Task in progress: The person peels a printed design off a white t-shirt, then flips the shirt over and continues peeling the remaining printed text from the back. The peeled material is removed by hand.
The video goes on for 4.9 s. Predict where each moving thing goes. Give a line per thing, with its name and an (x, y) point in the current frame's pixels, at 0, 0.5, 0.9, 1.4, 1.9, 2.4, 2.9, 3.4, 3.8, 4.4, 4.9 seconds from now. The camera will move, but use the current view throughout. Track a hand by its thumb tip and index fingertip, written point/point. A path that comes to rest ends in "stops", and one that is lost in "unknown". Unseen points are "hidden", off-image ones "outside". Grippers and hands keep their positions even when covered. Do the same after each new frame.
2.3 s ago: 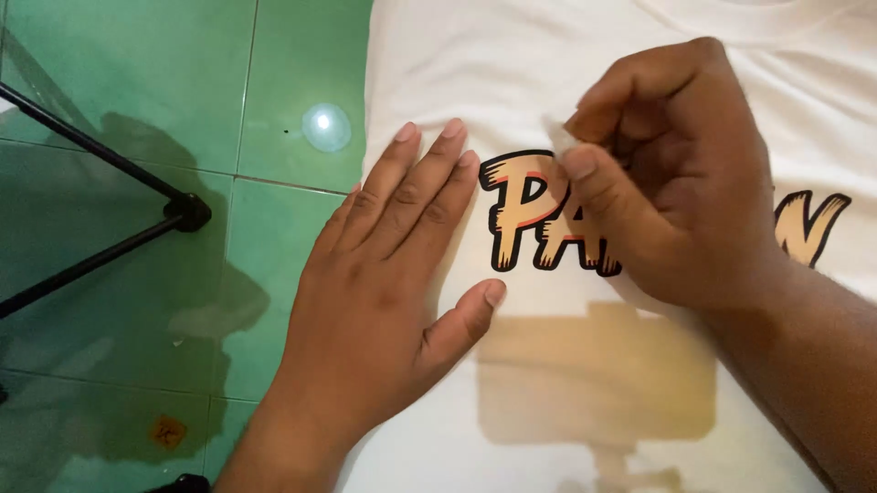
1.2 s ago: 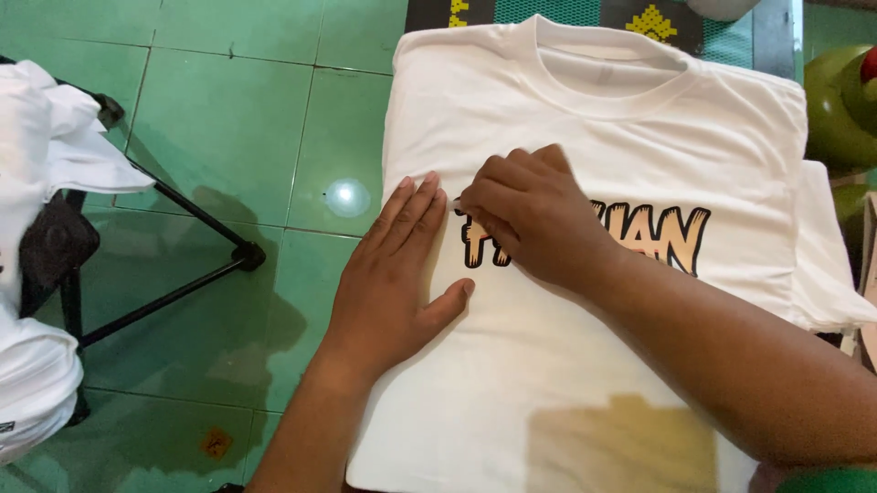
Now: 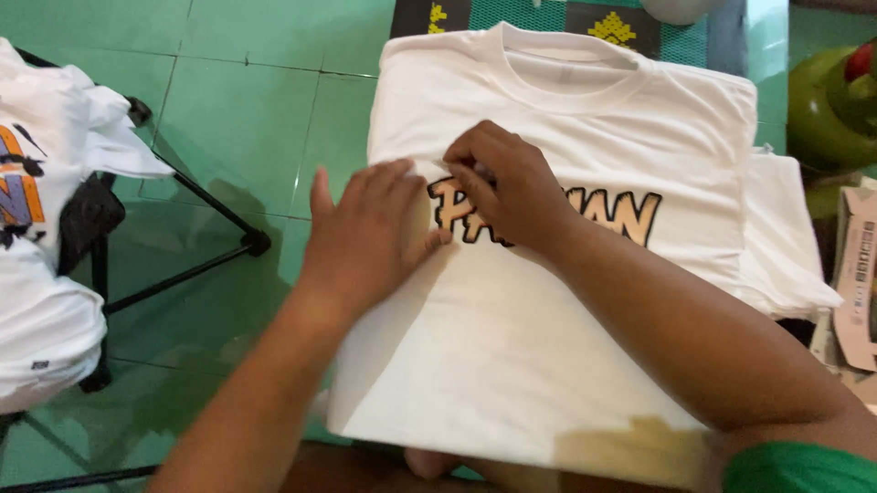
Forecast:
small white piece of tissue: (441, 166) (438, 184) (442, 184) (447, 184) (456, 187) (458, 195) (459, 210) (472, 175) (483, 146) (447, 183) (455, 193)
left hand: (447, 234)/(417, 180) (453, 239)/(422, 129) (455, 241)/(419, 128) (425, 196)/(424, 128) (429, 190)/(424, 125) (423, 189)/(424, 125) (421, 188)/(424, 125) (419, 187)/(424, 125) (415, 185)/(423, 123) (453, 251)/(441, 150) (454, 252)/(440, 151)
right hand: (455, 168)/(453, 167) (446, 182)/(442, 184) (445, 186)/(450, 193) (457, 187)/(458, 191) (465, 186)/(470, 196) (479, 190)/(479, 202) (468, 200)/(467, 211) (451, 208)/(454, 220) (497, 147)/(494, 147) (456, 184)/(454, 182) (457, 194)/(465, 190)

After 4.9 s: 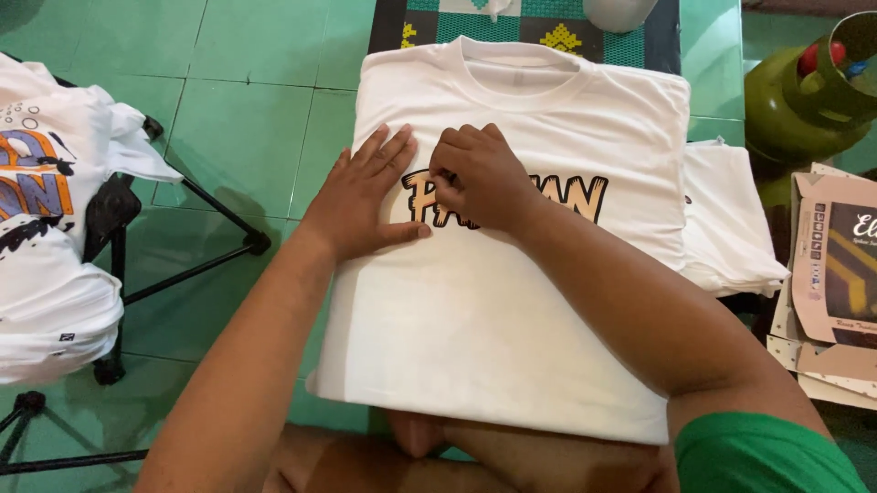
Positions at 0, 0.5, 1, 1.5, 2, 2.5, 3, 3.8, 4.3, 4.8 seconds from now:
small white piece of tissue: (430, 182) (425, 183) (421, 185) (415, 186) (434, 170) (428, 169) (429, 177) (430, 187) (419, 199) (465, 128)
left hand: (431, 234)/(417, 146) (433, 232)/(417, 145) (432, 233)/(418, 147) (434, 239)/(418, 146) (436, 236)/(419, 145) (435, 234)/(418, 145) (437, 239)/(418, 144) (437, 239)/(419, 144) (437, 239)/(419, 145) (430, 215)/(420, 139)
right hand: (432, 183)/(440, 179) (440, 185)/(447, 191) (428, 207)/(438, 205) (421, 188)/(427, 189) (439, 167)/(441, 172) (430, 166)/(431, 169) (410, 170)/(418, 173) (436, 186)/(444, 184) (425, 196)/(432, 196) (472, 125)/(471, 130)

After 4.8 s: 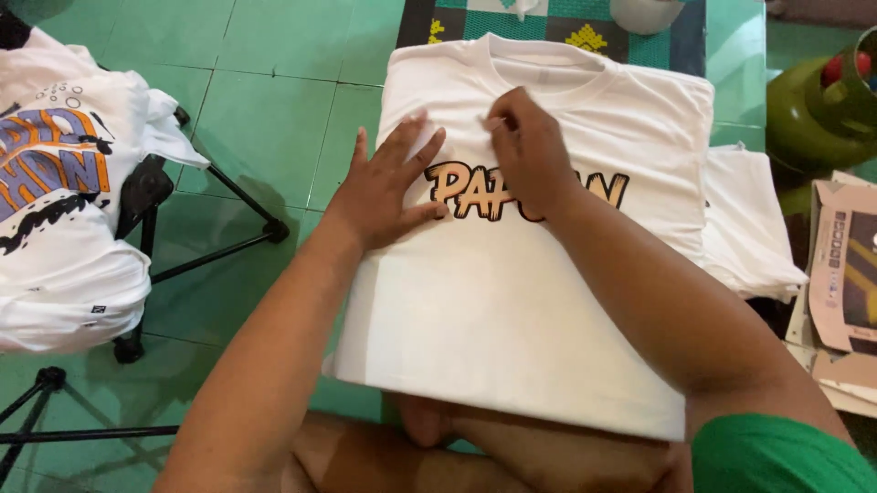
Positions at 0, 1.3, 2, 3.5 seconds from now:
small white piece of tissue: (488, 123) (456, 210) (454, 195) (474, 165)
left hand: (449, 208)/(442, 133) (470, 118)/(480, 87) stops
right hand: (494, 120)/(493, 125) (459, 202)/(460, 206) (462, 183)/(464, 192) (488, 161)/(479, 162)

